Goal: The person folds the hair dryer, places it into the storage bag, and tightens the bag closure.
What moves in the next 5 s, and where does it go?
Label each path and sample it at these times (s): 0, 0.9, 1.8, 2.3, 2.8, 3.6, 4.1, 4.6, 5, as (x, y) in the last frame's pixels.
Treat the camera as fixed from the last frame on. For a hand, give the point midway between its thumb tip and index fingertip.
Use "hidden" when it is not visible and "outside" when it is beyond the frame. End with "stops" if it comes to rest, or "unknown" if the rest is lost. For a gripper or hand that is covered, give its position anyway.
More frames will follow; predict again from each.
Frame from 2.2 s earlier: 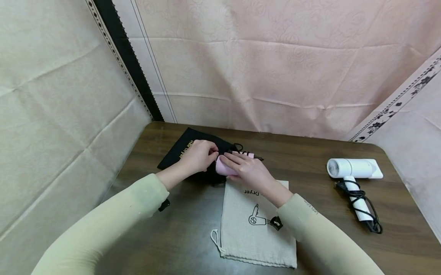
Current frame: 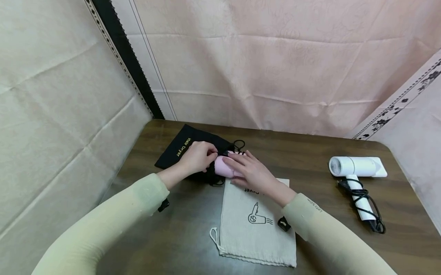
pink hair dryer: (225, 166) (225, 156) (224, 160) (224, 160) (223, 163) (222, 169) (223, 170) (222, 169) (220, 171)
black drawstring bag: (193, 150) (195, 150) (198, 153) (198, 152) (194, 151) (189, 155) stops
left hand: (216, 155) (215, 147) (210, 142) (217, 146) (216, 151) (215, 160) (214, 163) (217, 160) (214, 163)
right hand: (226, 170) (222, 160) (226, 166) (223, 162) (219, 165) (230, 168) (230, 168) (225, 162) (225, 162)

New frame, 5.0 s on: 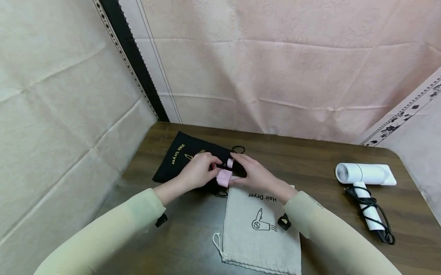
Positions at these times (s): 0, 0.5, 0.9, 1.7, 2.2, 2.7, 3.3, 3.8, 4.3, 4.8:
pink hair dryer: (224, 176) (225, 176) (225, 176) (222, 173) (220, 149) (221, 137) (219, 143) (222, 149) (211, 159) (204, 165)
black drawstring bag: (190, 160) (192, 160) (192, 161) (196, 156) (216, 143) (220, 147) (220, 150) (221, 155) (218, 157) (213, 155)
left hand: (218, 167) (218, 176) (217, 182) (208, 173) (199, 149) (197, 129) (193, 133) (197, 143) (195, 139) (189, 149)
right hand: (229, 166) (235, 151) (230, 149) (235, 148) (244, 137) (253, 132) (252, 141) (252, 150) (233, 171) (227, 173)

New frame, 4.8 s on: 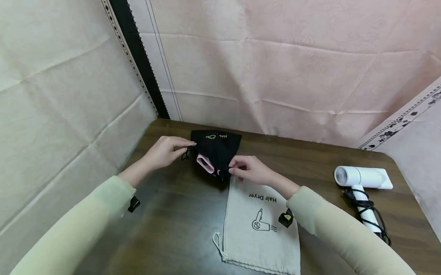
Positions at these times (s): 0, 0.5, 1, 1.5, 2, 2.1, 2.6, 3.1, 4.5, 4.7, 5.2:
pink hair dryer: (205, 163) (200, 177) (200, 178) (200, 178) (200, 178) (199, 178) (200, 165) (208, 151) hidden hidden hidden
black drawstring bag: (215, 154) (212, 158) (211, 159) (212, 158) (213, 159) (212, 158) (214, 152) (216, 147) (209, 150) (206, 155) (205, 156)
left hand: (190, 147) (184, 162) (179, 177) (178, 176) (171, 167) (168, 166) (158, 157) (162, 139) (142, 154) (143, 155) (156, 143)
right hand: (229, 172) (230, 180) (234, 183) (239, 183) (248, 188) (251, 189) (262, 179) (268, 151) (279, 173) (271, 174) (251, 154)

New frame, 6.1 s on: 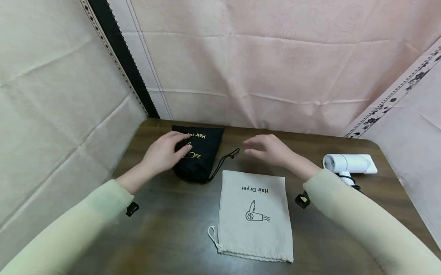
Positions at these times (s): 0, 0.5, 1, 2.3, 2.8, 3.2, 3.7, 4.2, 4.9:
white hair dryer with black cord: (348, 172) (348, 172) (348, 172) (351, 176) (322, 164) (291, 156) (277, 153) stops
left hand: (189, 142) (226, 164) (242, 170) (243, 184) (238, 184) stops
right hand: (242, 148) (274, 165) (316, 167) (325, 163) (298, 160) (274, 158) (262, 161) (290, 163) (288, 165)

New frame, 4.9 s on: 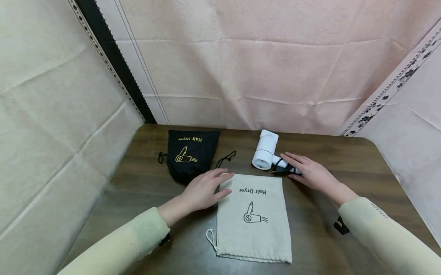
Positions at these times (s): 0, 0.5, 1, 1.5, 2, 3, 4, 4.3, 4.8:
white hair dryer with black cord: (271, 156) (270, 155) (265, 156) (260, 158) (252, 165) (254, 167) (257, 169) stops
right hand: (284, 166) (285, 163) (282, 161) (278, 162) (271, 168) (277, 168) (286, 182) (284, 182) (282, 179)

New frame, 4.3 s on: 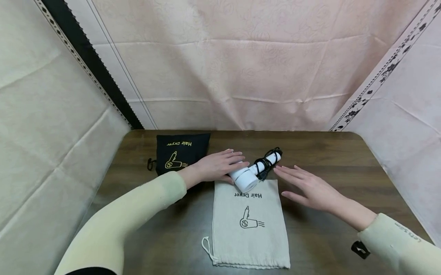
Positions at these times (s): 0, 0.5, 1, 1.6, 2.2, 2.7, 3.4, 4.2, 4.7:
white hair dryer with black cord: (251, 171) (250, 171) (250, 171) (254, 169) (254, 165) (253, 166) (248, 165) (243, 175) (242, 179)
left hand: (240, 174) (240, 175) (240, 175) (243, 175) (245, 174) (245, 176) (240, 178) (237, 183) (238, 188)
right hand: (277, 182) (275, 180) (278, 169) (274, 146) (268, 132) (261, 130) (252, 130) (239, 143) (233, 151)

